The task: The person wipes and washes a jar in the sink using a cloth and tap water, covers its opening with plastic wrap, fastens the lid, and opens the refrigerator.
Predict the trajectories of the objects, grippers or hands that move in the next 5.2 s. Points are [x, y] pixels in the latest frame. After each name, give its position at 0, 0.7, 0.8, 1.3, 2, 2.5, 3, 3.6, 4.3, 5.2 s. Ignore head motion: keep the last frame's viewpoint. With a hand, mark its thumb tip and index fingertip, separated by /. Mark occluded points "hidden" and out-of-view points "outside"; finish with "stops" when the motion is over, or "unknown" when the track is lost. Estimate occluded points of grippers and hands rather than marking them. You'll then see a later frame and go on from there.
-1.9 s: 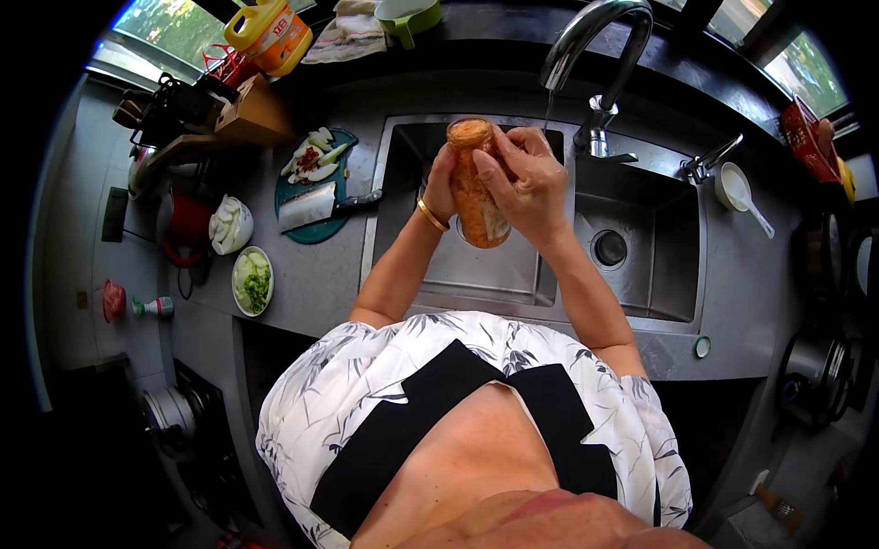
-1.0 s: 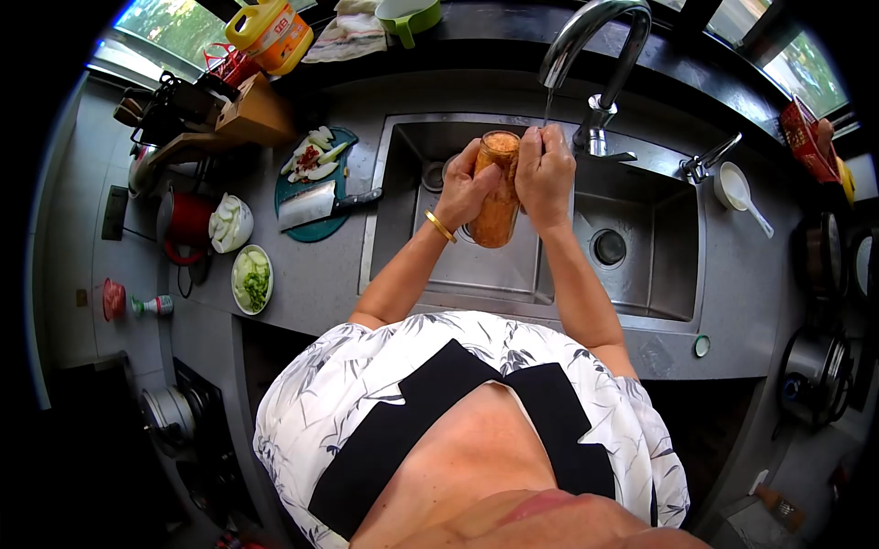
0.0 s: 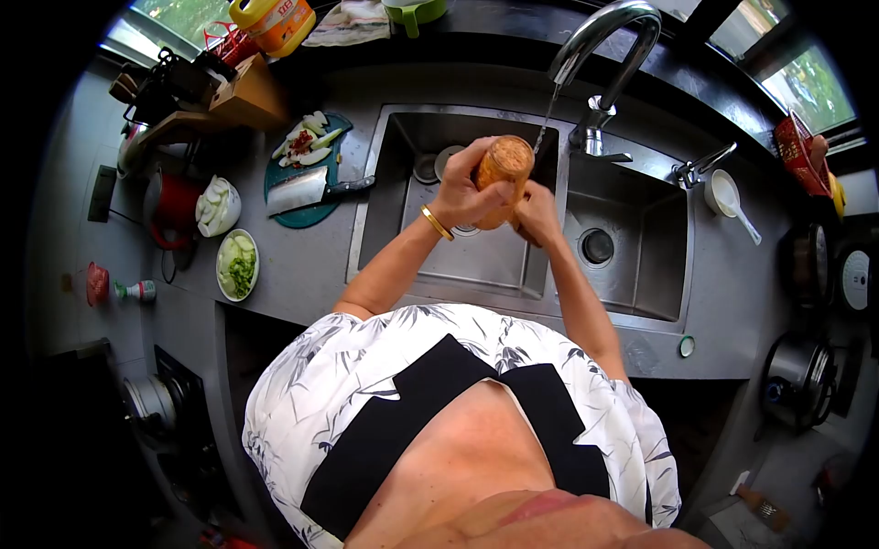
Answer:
glass jar of orange chili paste: [503, 180] [495, 142] [510, 132] [525, 133] [514, 147] [509, 155] [499, 162] [508, 161] [613, 236] [633, 266]
brown dishcloth: [521, 224] [484, 250] stops
left hand: [512, 184]/[508, 145] [454, 96]/[514, 102] [474, 89]/[527, 94] [532, 108]/[516, 98] [496, 108]/[500, 114] [452, 98]/[498, 95] [487, 118]/[499, 129] [481, 115]/[509, 123] [532, 119]/[544, 128] [544, 192]/[546, 171]
right hand: [510, 191]/[515, 198] [495, 190]/[506, 158] [492, 187]/[514, 155] [524, 168]/[556, 141] [511, 181]/[540, 149] [507, 186]/[536, 157] [499, 192]/[524, 161] [491, 194]/[522, 162] [559, 261]/[583, 221] [585, 297]/[606, 242]

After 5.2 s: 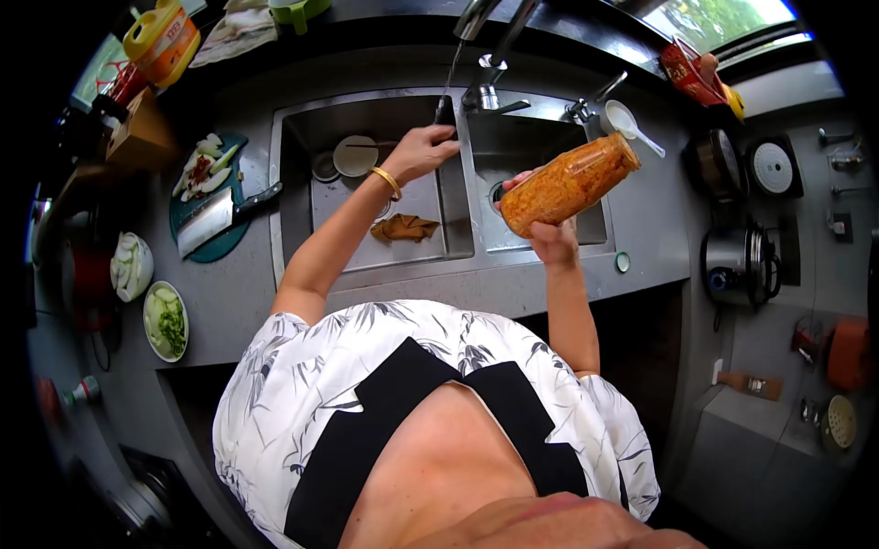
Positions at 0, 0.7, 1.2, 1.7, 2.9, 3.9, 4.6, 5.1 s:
glass jar of orange chili paste: [569, 185] [520, 183] [520, 185] [523, 186] [518, 193] [525, 182] [513, 195] [489, 200]
left hand: [458, 149]/[454, 132] [559, 169]/[553, 140] [546, 154]/[547, 138] [553, 149]/[555, 137] [546, 139]/[548, 147] [429, 153]/[416, 140] [532, 158]/[539, 151] [526, 142]/[524, 162]
right hand: [532, 225]/[536, 171] [478, 235]/[482, 174] [479, 241]/[476, 177] [487, 242]/[481, 176] [485, 245]/[471, 181] [498, 234]/[486, 176] [477, 248]/[462, 200] [467, 253]/[452, 199]

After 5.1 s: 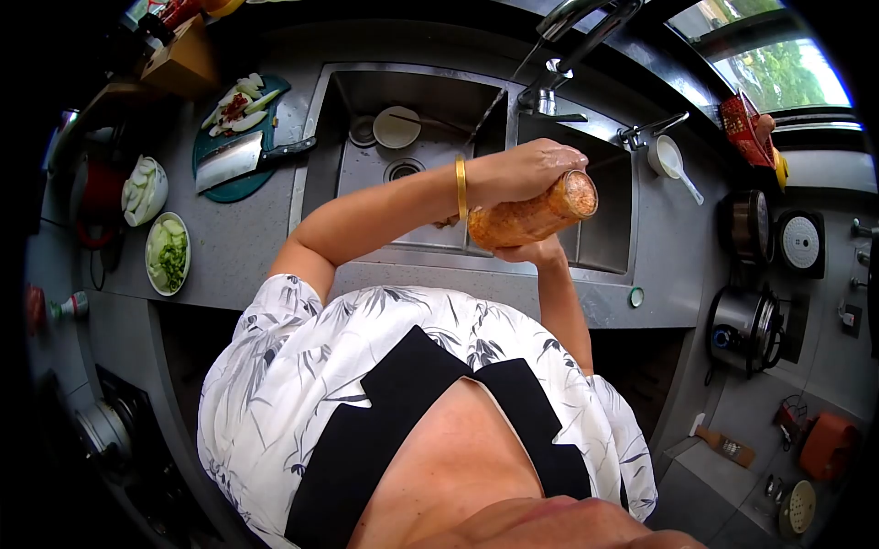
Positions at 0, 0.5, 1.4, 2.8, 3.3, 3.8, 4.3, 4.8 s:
glass jar of orange chili paste: [533, 213] [522, 198] [447, 142] [452, 60] [458, 53] stops
left hand: [588, 167]/[578, 185] [531, 102]/[528, 106] [476, 211]/[432, 133] [472, 62]/[459, 52] [455, 28]/[445, 27] [463, 44]/[452, 38] [462, 34]/[449, 32] [461, 26]/[446, 25]
right hand: [496, 259]/[493, 200] [496, 233]/[512, 180] [462, 176]/[499, 146] [479, 65]/[478, 64] [479, 90]/[494, 66] [482, 69]/[475, 75] [497, 78]/[481, 73] [505, 79]/[487, 70]

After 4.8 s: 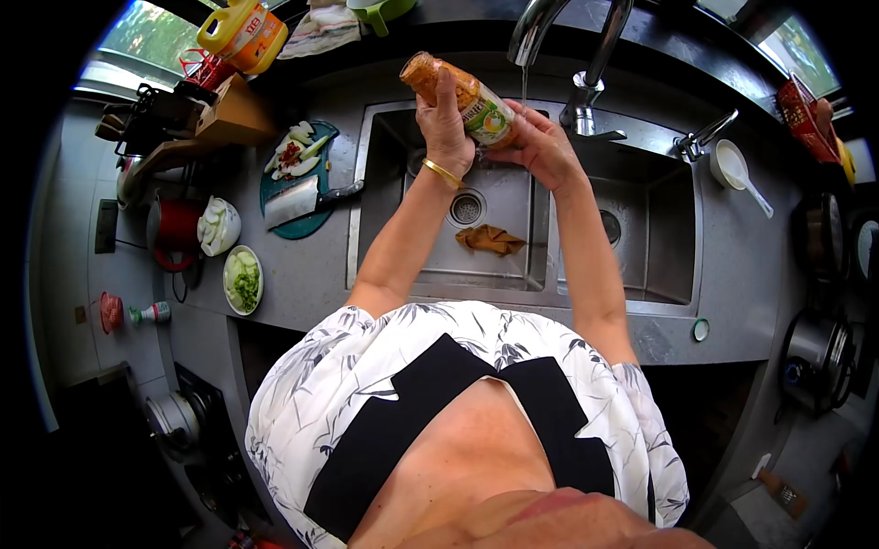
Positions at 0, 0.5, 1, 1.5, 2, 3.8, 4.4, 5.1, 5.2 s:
glass jar of orange chili paste: [461, 100] [460, 103] [466, 94] [447, 68] [409, 82] [478, 254] [533, 263] stops
clear plastic wrap: [657, 339] [657, 339] [657, 339] [657, 339] [657, 339] [657, 339] [657, 339] [653, 303] [645, 318]
left hand: [442, 74]/[440, 69] [466, 83]/[452, 77] [443, 69]/[464, 66] [408, 38]/[458, 28] [388, 62]/[410, 58] [496, 276]/[484, 249] [562, 292]/[548, 262] [499, 304]/[503, 279] [510, 318]/[519, 297]
right hand: [514, 114]/[501, 105] [490, 106]/[500, 109] [525, 100]/[497, 98] [517, 118]/[517, 90] [600, 139]/[591, 143] [553, 228]/[551, 229] [651, 292]/[662, 282] [668, 304]/[674, 293] [662, 315]/[668, 299]

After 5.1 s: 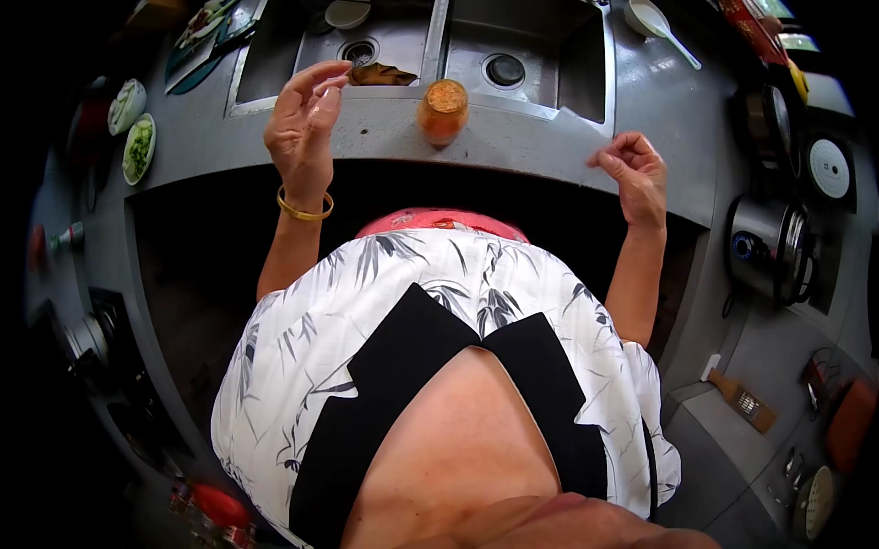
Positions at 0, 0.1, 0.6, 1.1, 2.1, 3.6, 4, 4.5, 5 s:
clear plastic wrap: [577, 143] [562, 150] [461, 153] [423, 99] [409, 96] [367, 103] [354, 101] [384, 89] [350, 92]
small green-rimmed jar lid: [596, 146] [596, 146] [596, 146] [596, 146] [596, 146] [596, 146] [596, 146] [596, 146] [556, 134]
left hand: [335, 97]/[346, 68] [337, 105]/[356, 82] [422, 158]/[432, 139] [381, 92]/[388, 84] [350, 89]/[374, 88] [305, 107]/[318, 96] [306, 109]/[314, 99] [333, 91]/[335, 83] [312, 93]/[313, 84]
right hand: [600, 156]/[609, 147] [588, 160]/[599, 144] [496, 162]/[507, 139] [453, 87]/[460, 84] [440, 78]/[439, 91] [395, 92]/[392, 89] [372, 95]/[383, 85] [594, 153]/[617, 152] [552, 132]/[573, 132]

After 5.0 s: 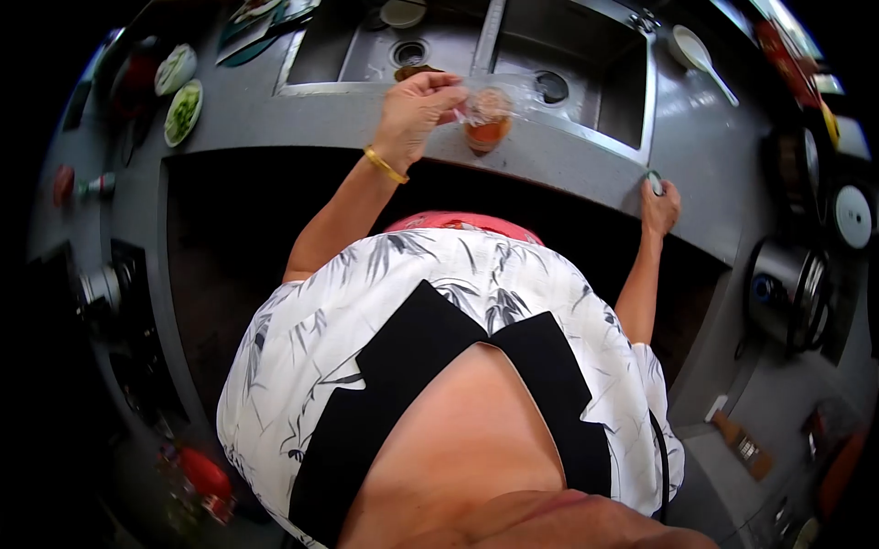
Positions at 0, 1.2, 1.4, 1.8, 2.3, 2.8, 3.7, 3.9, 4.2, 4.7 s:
glass jar of orange chili paste: [486, 119] [486, 119] [486, 119] [486, 119] [486, 119] [494, 120] [514, 109] [522, 106] [521, 112] [511, 127]
small green-rimmed jar lid: [654, 183] [632, 182] [602, 136] [424, 105] [415, 113] [371, 121] [288, 185] [329, 186] [247, 253] hidden
left hand: [462, 88]/[460, 79] [462, 89]/[463, 83] [462, 87]/[461, 79] [466, 93]/[463, 81] [467, 96]/[466, 84] [454, 124]/[448, 88] [500, 140]/[472, 99] [503, 146]/[479, 101] [504, 149]/[494, 108] [503, 147]/[489, 113]
right hand: [645, 180]/[662, 182] [619, 182]/[641, 171] [607, 151]/[629, 125] [507, 118]/[489, 78] [500, 123]/[486, 84] [497, 123]/[481, 88] [468, 126]/[505, 101] [475, 120]/[480, 63] [473, 150]/[416, 126] [448, 125]/[435, 105]

